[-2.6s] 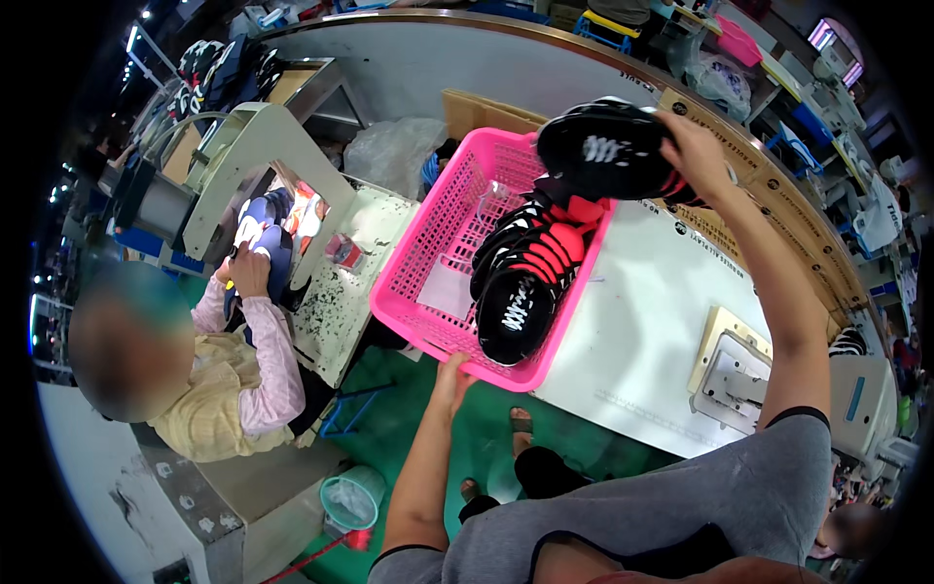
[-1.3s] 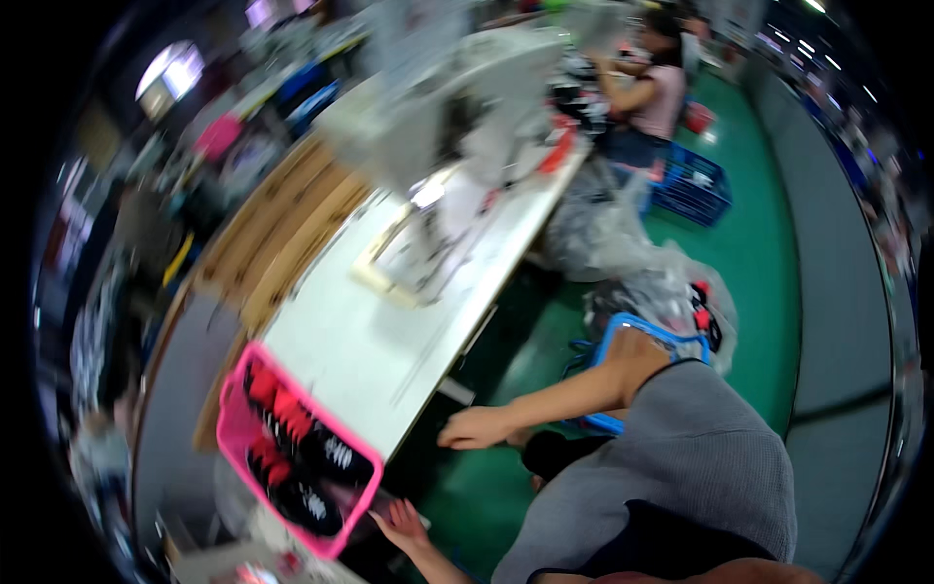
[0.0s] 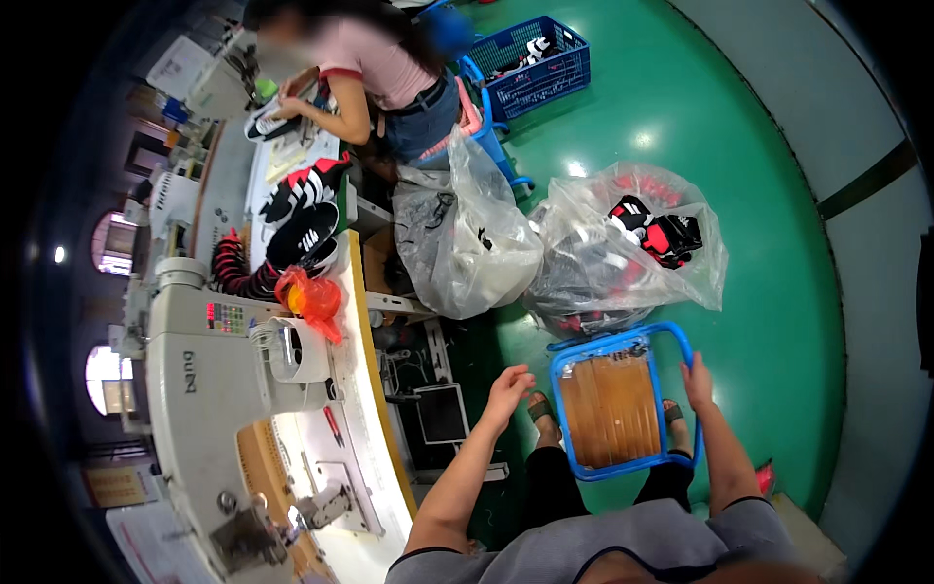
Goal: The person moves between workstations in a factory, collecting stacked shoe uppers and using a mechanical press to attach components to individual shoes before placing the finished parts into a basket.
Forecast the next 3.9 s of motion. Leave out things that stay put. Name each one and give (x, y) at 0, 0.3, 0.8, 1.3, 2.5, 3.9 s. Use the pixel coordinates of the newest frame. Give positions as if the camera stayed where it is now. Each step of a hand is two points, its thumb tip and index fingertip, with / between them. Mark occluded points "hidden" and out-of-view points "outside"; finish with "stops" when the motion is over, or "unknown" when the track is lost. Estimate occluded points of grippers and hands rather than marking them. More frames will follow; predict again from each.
blue chair with wooden seat: (616, 404) (636, 423) (627, 404) stops
long stack of black and red shoe uppers: (263, 267) (263, 267) (263, 267) (263, 267) (256, 279) (264, 154)
left hand: (526, 378)/(526, 371) (445, 409)/(449, 404) (343, 288)/(333, 274) (292, 250)/(257, 265) (298, 279)/(262, 310) (364, 336)/(287, 276)
right hand: (681, 364)/(690, 360) (727, 399)/(741, 395) (674, 333)/(680, 335) (252, 219)/(244, 209) (249, 255)/(230, 250) unknown

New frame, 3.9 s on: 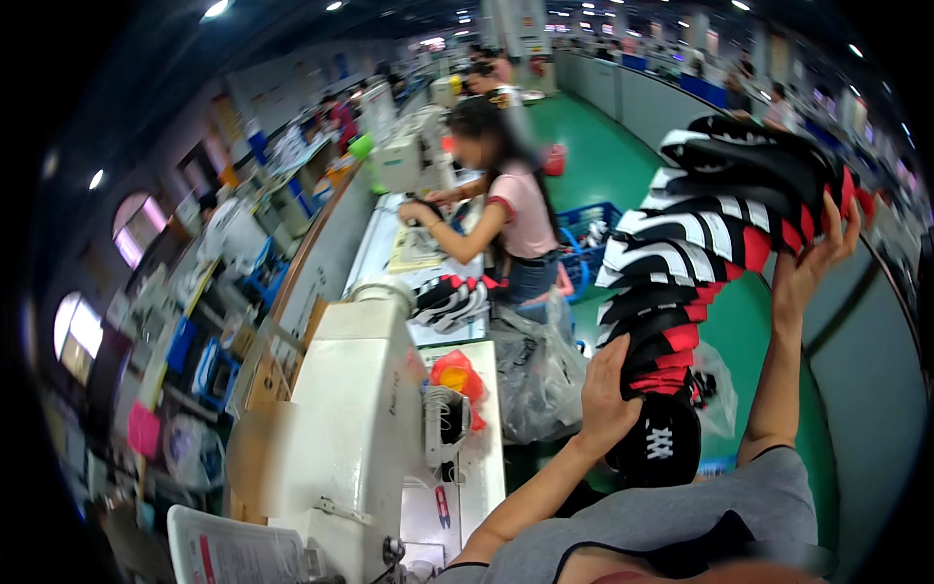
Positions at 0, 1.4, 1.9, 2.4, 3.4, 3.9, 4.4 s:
long stack of black and red shoe uppers: (679, 270) (869, 507) hidden hidden hidden hidden hidden
left hand: (636, 384)/(626, 334) (853, 514)/(859, 496) unknown

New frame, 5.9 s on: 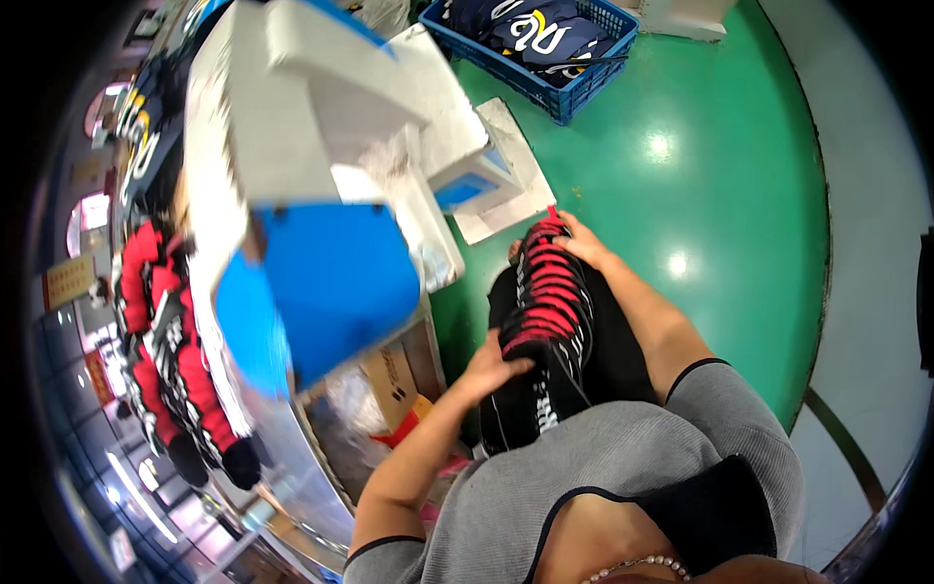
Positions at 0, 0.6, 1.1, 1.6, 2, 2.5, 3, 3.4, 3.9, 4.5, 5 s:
long stack of black and red shoe uppers: (547, 321) (574, 343) (564, 329) (572, 334) (561, 351) stops
small bunch of black and red shoe uppers: hidden hidden hidden hidden (620, 417) (401, 444) (395, 365) (375, 324) (414, 284) (421, 370) (372, 312)
black and red shoe upper: hidden hidden hidden hidden hidden hidden (454, 342) (463, 355) (476, 331) (481, 320) (460, 336)
left hand: (529, 365)/(501, 333) (499, 326)/(498, 302) (394, 212)/(369, 202) (413, 223)/(384, 212) (414, 459)/(410, 424) (393, 476)/(402, 424) (385, 355)/(409, 335) (398, 317)/(415, 308) (384, 253)/(408, 245) (425, 359)/(429, 341) (406, 300)/(404, 286)
right hand: (550, 240)/(554, 216) (591, 348)/(573, 307) (596, 351)/(591, 310) (591, 362)/(577, 323) (613, 377)/(610, 314) (438, 487)/(418, 427) (449, 286)/(455, 281) (433, 300)/(435, 296) (447, 259)/(453, 254) (474, 268)/(474, 263) (440, 276)/(448, 278)

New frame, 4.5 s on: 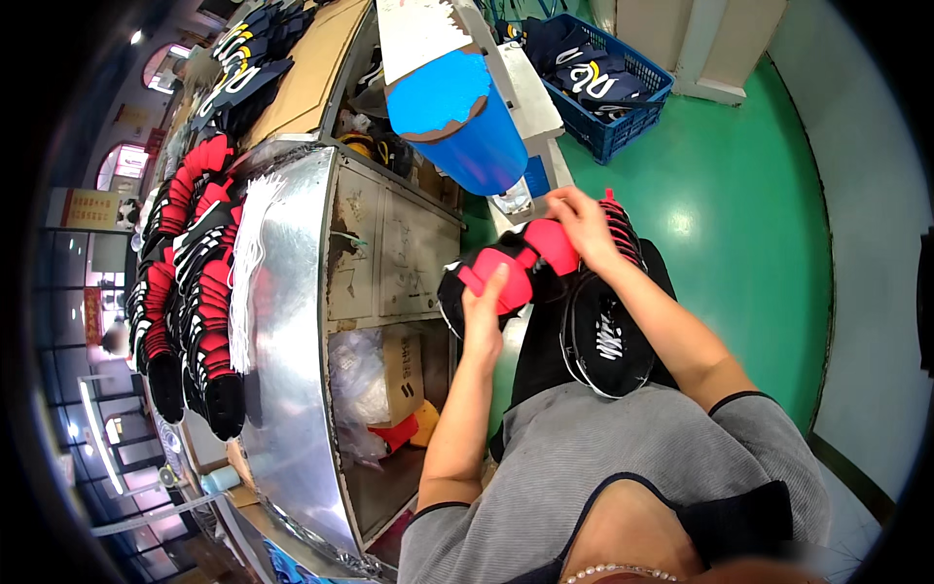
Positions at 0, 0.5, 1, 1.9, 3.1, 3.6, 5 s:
long stack of black and red shoe uppers: (610, 304) (610, 304) (610, 304) (610, 304) (608, 298) (606, 288) (612, 276)
small bunch of black and red shoe uppers: (482, 289) (449, 228) (473, 226) (276, 271) (270, 246) stops
black and red shoe upper: (546, 255) (524, 257) (519, 263) (506, 275) (271, 329) (269, 287) (266, 285)
left hand: (496, 265)/(498, 260) (492, 211)/(489, 205) (478, 197)/(483, 190) (324, 250)/(323, 257) (293, 293)/(299, 289) (270, 244)/(273, 250) (442, 281)/(467, 275)
right hand: (550, 204)/(549, 204) (523, 202)/(527, 209) (520, 186)/(526, 193) (539, 235)/(537, 225) (620, 298)/(617, 264) (612, 303)/(612, 269) (518, 238)/(521, 237)

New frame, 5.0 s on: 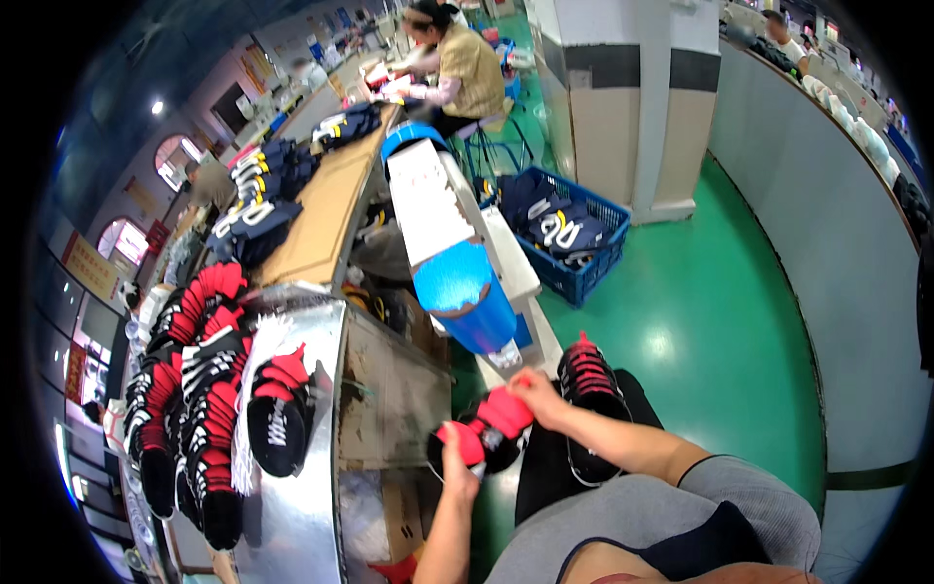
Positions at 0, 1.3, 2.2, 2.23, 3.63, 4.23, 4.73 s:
small bunch of black and red shoe uppers: (479, 438) (493, 441) (471, 376) (473, 375) (286, 416) stops
black and red shoe upper: hidden hidden (518, 412) (520, 410) (464, 378) (459, 411) (275, 482)
left hand: (447, 424)/(468, 420) (501, 423)/(501, 420) (478, 356)/(482, 350) (477, 356)/(483, 350) (486, 361)/(493, 365) (448, 385)/(459, 383) (266, 432)/(279, 443)
right hand: (509, 385)/(511, 385) (523, 367)/(518, 378) (514, 345)/(518, 350) (515, 343)/(518, 349) (512, 354)/(510, 356) (588, 396)/(586, 370) (601, 397)/(594, 367)

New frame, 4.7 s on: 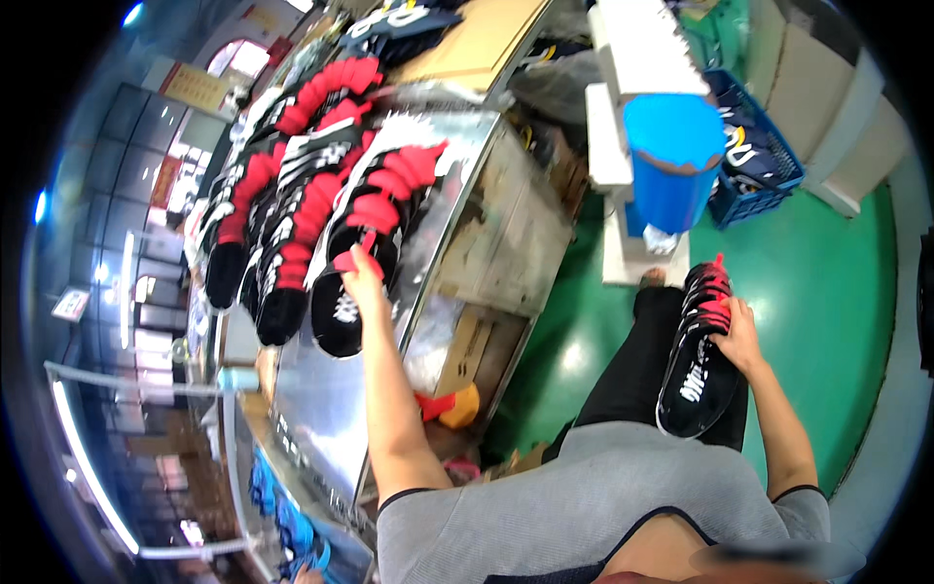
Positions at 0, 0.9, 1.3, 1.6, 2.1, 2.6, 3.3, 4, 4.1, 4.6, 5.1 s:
long stack of black and red shoe uppers: (700, 347) (711, 323) stops
black and red shoe upper: (347, 302) (355, 280) stops
small bunch of black and red shoe uppers: hidden (611, 314) (593, 311) (599, 291) (639, 293) (601, 335) (617, 276) (585, 313) (581, 299) (581, 257) (597, 262)
left hand: (354, 246)/(366, 260) (623, 305)/(630, 294) (588, 293)/(599, 297) (614, 254)/(623, 268) (628, 218)/(636, 224) (641, 317)/(640, 308) (625, 237)/(622, 226) (629, 298)/(616, 282) (625, 283)/(609, 266) (626, 238)/(618, 220) (620, 229)/(617, 225)
right hand: (716, 337)/(725, 303) (660, 277)/(673, 263) (656, 281)/(657, 280) (625, 283)/(640, 263) (666, 236)/(666, 242) (652, 276)/(645, 278) (655, 244)/(658, 250) (642, 259)/(634, 264) (641, 266)/(649, 259) (658, 242)/(660, 242) (658, 222)/(656, 225)

